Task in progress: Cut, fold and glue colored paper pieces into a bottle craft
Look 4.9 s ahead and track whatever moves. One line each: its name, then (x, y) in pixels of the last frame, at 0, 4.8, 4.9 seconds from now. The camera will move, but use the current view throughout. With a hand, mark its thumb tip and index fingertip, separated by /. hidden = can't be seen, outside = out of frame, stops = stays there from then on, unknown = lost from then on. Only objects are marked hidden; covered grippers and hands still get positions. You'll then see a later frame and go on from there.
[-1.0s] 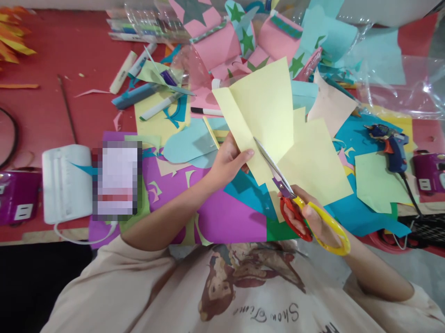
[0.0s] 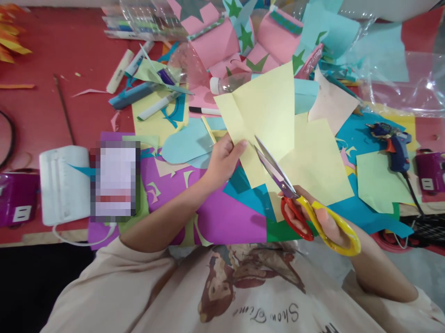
pale yellow paper sheet: (262, 118) (270, 159) (270, 160)
left hand: (247, 139)/(250, 141) (250, 139)/(234, 157) (249, 139)/(233, 157)

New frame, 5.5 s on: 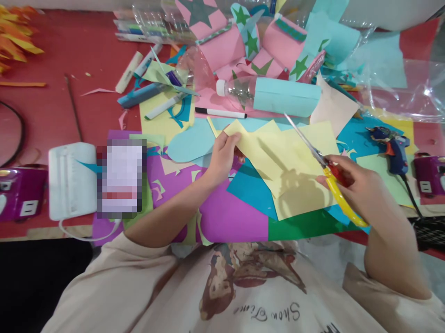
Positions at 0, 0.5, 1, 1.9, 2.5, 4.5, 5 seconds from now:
red and yellow handled scissors: (304, 172) (317, 160) stops
pale yellow paper strip: (238, 135) (247, 139) (259, 167) (263, 164) (285, 129) (275, 147) (272, 145)
left hand: (244, 131)/(240, 138) (257, 137)/(249, 144) (264, 143)/(251, 153) (259, 145)/(248, 154) (264, 149)/(254, 150) (262, 151)/(256, 142) (258, 141)/(252, 137)

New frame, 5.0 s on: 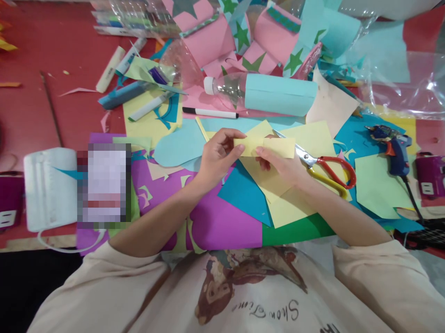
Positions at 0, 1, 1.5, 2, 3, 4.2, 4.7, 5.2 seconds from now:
pale yellow paper strip: (264, 148) (263, 146) (263, 145) (265, 144) (260, 144) (251, 152) (246, 152) (245, 151)
left hand: (249, 145)/(243, 139) (248, 146)/(244, 136) (245, 139)/(245, 134) (243, 137)/(235, 141) (240, 135)/(243, 152) (252, 151)/(246, 163) (255, 149)/(246, 167) (260, 155)/(252, 162)

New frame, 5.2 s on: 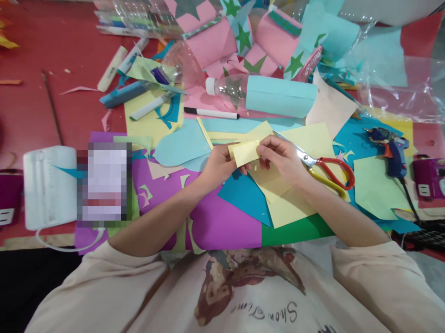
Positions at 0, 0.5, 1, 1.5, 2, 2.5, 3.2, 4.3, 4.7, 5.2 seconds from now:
pale yellow paper strip: (245, 152) (250, 145) (251, 145) (251, 146) (249, 143) (250, 141) (251, 141) (254, 150) (258, 143) (259, 138)
left hand: (260, 156)/(252, 163) (250, 144)/(241, 157) (248, 142)/(239, 161) (248, 144)/(240, 159) (246, 140)/(239, 156) (247, 137)/(233, 155) (249, 136)/(237, 154) (255, 153)/(252, 159) (252, 151)/(250, 155) (246, 143)/(245, 135)
right hand: (255, 146)/(261, 155) (260, 142)/(267, 152) (262, 143)/(268, 153) (261, 142)/(267, 152) (261, 144)/(267, 142) (263, 142)/(258, 138) (264, 144)/(263, 120) (250, 158)/(249, 144) (261, 141)/(260, 135) (266, 134)/(262, 135)

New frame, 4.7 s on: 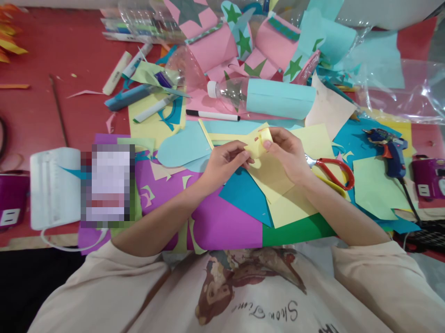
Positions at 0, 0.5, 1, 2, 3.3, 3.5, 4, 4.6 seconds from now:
red and yellow handled scissors: (314, 164) (314, 164) (314, 164) (314, 164) (314, 164) (312, 164) (313, 164) (330, 165)
pale yellow paper strip: (259, 144) (259, 139) (261, 151) (255, 145) (248, 153) (250, 155) (252, 159) (253, 161)
left hand: (253, 151)/(251, 156) (247, 144)/(246, 136) (255, 154)/(251, 139) (259, 164)/(258, 132) (250, 152)/(249, 127) (251, 153)/(254, 131) (256, 159)/(259, 134) (255, 160)/(259, 136)
right hand: (262, 141)/(261, 136) (266, 135)/(262, 136) (263, 137)/(258, 139) (252, 153)/(260, 153) (277, 150)/(277, 156) (309, 171)/(305, 157) (319, 180)/(312, 159) (324, 174)/(321, 163)

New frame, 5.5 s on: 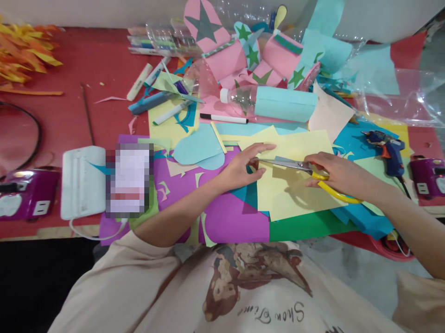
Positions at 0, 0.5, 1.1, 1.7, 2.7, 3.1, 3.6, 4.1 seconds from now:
red and yellow handled scissors: (311, 169) (310, 170) (311, 170) (327, 162) (333, 159) stops
pale yellow paper strip: (263, 157) (263, 157) (263, 156) (257, 136) (254, 133) (257, 145) (255, 146) (251, 147)
short pale yellow paper piece: hidden hidden hidden (264, 178) (268, 165) (271, 164) (279, 155) (275, 151)
left hand: (266, 169)/(277, 148) (265, 169)/(278, 149) (265, 170)/(278, 150) (257, 156)/(262, 132) (258, 152)/(260, 131) (260, 158)/(268, 150) (255, 166)/(263, 159) (257, 172)/(264, 164)
right hand: (302, 180)/(302, 166) (301, 180)/(301, 167) (303, 180)/(302, 170) (322, 169)/(322, 161) (266, 166)/(268, 172) (275, 165)/(278, 171) (273, 158)/(272, 155) (271, 161)/(264, 157)

